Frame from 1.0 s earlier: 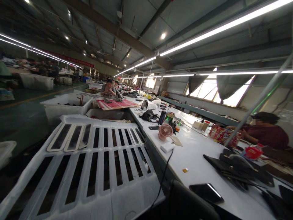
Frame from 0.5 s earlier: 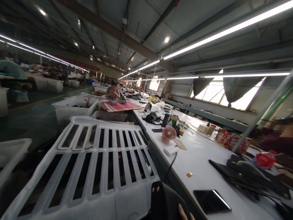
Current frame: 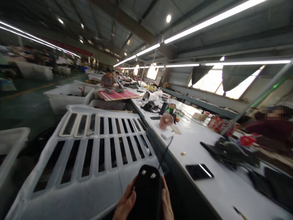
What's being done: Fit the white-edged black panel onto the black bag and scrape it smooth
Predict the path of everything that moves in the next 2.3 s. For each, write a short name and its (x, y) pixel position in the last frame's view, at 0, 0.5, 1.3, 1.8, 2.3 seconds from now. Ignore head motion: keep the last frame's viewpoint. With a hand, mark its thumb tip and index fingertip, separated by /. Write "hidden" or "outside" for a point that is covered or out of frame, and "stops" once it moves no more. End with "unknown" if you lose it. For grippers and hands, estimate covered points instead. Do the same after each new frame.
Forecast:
black bag with metal studs: (148, 193) outside outside outside outside
left hand: (133, 189)/(140, 179) (151, 204)/(153, 189) (160, 210)/(162, 196) outside/(150, 206) outside/(149, 212)
right hand: (167, 190)/(164, 178) (169, 213)/(170, 197) outside/(173, 211) outside outside

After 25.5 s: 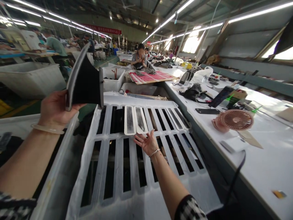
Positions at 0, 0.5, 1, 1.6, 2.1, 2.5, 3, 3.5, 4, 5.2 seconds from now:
white-edged black panel: (82, 79) (191, 133) hidden hidden hidden hidden hidden hidden hidden hidden
left hand: (69, 91)/(74, 89) (176, 143)/(174, 139) unknown
right hand: (151, 129)/(145, 132) (220, 147)/(203, 141) unknown

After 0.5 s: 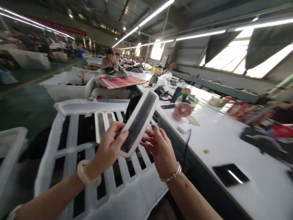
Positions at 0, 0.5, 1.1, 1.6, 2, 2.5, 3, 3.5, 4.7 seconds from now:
white-edged black panel: (139, 122) outside hidden outside outside outside outside outside outside

